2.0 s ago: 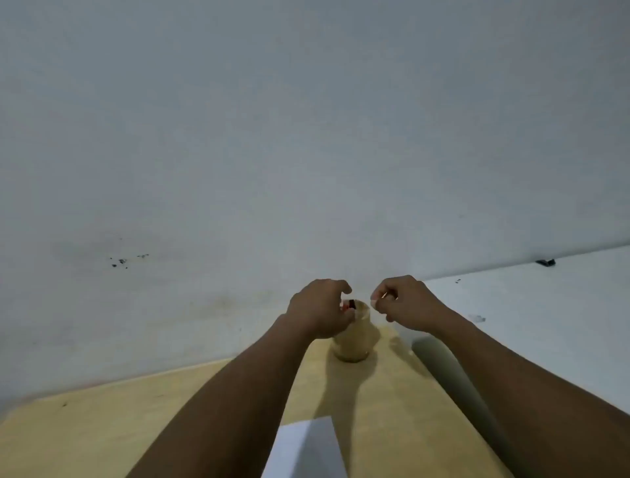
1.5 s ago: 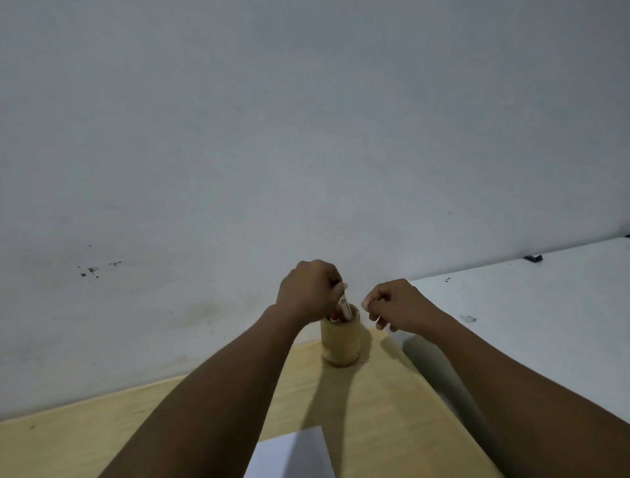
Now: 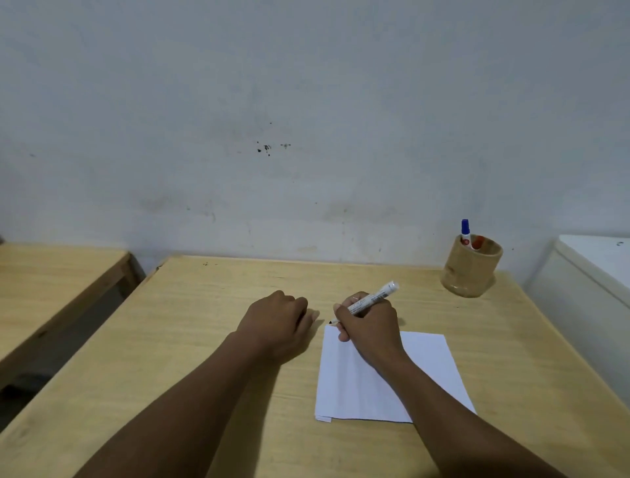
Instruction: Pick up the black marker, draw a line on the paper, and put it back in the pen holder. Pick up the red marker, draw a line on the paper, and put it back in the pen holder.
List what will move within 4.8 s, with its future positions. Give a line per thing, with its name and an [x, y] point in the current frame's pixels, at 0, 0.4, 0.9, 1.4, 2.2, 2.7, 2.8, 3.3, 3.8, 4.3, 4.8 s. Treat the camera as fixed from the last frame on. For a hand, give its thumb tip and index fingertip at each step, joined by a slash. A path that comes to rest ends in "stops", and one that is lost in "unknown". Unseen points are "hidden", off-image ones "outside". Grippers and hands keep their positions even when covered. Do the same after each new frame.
black marker: [366, 303] [362, 306] [363, 307] [422, 259] [480, 247] [481, 220] [487, 224] [497, 228] [493, 236] [490, 242] [486, 249]
red marker: [477, 243] [477, 243] [477, 243] [477, 243] [477, 243] [477, 243] [477, 243] [477, 243] [512, 253] [500, 214] [391, 232]
left hand: [315, 312]/[295, 323] [327, 336]/[308, 312] [330, 352]/[309, 311] [331, 276]/[329, 275] [427, 245]/[426, 256] [447, 212]/[450, 217] [463, 202]/[464, 206] [492, 195]/[489, 200] [518, 253]/[514, 242] [504, 182]/[489, 191] [322, 211]/[327, 252]
right hand: [338, 306]/[343, 315] [331, 316]/[337, 321] [333, 318]/[338, 322] [392, 257]/[387, 260] [454, 240]/[463, 247] [524, 209]/[512, 238] [545, 218]/[537, 238] [529, 237]/[524, 246] [547, 248]/[535, 246] [498, 217]/[463, 256] [391, 217]/[377, 227]

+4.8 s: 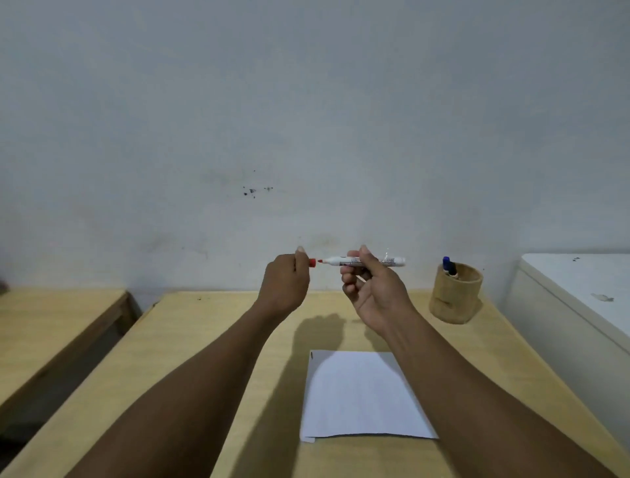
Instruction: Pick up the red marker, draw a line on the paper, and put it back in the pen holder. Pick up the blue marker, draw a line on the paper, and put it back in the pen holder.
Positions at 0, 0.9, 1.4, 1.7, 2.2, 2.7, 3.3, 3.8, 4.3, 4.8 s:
red marker: [362, 261] [350, 340] [361, 329] [390, 291] [458, 258] [475, 245] [457, 271] [453, 266] stops
blue marker: [446, 265] [446, 265] [446, 265] [446, 265] hidden hidden hidden [449, 265] [386, 241] [361, 291]
left hand: [300, 246]/[306, 282] [317, 382]/[292, 350] [317, 375]/[293, 351] [302, 318]/[296, 327] [404, 248]/[410, 257] [441, 231]/[438, 241] [467, 258]/[459, 255] [448, 262]/[449, 262] [364, 222]/[365, 234] [278, 308]/[268, 328]
right hand: [361, 248]/[349, 258] [323, 350]/[326, 350] [332, 332]/[332, 339] [362, 285]/[361, 289] [439, 248]/[434, 253] [462, 229]/[450, 241] [500, 259]/[496, 271] [469, 276]/[467, 287] [400, 228]/[376, 249] [338, 287]/[342, 294]

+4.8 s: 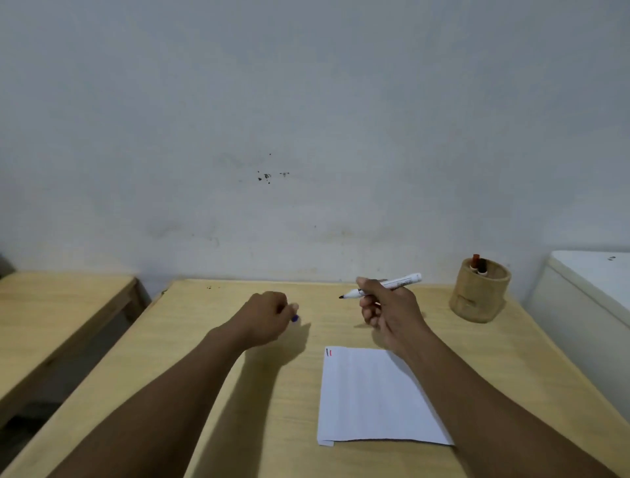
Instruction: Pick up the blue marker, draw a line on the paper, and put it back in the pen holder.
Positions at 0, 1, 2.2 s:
blue marker: [382, 286] [369, 332] [507, 231]
left hand: [293, 301]/[283, 321] [334, 373]/[304, 334] [457, 229]/[457, 239]
right hand: [358, 281]/[361, 289] [346, 343]/[350, 345] [480, 226]/[475, 234]

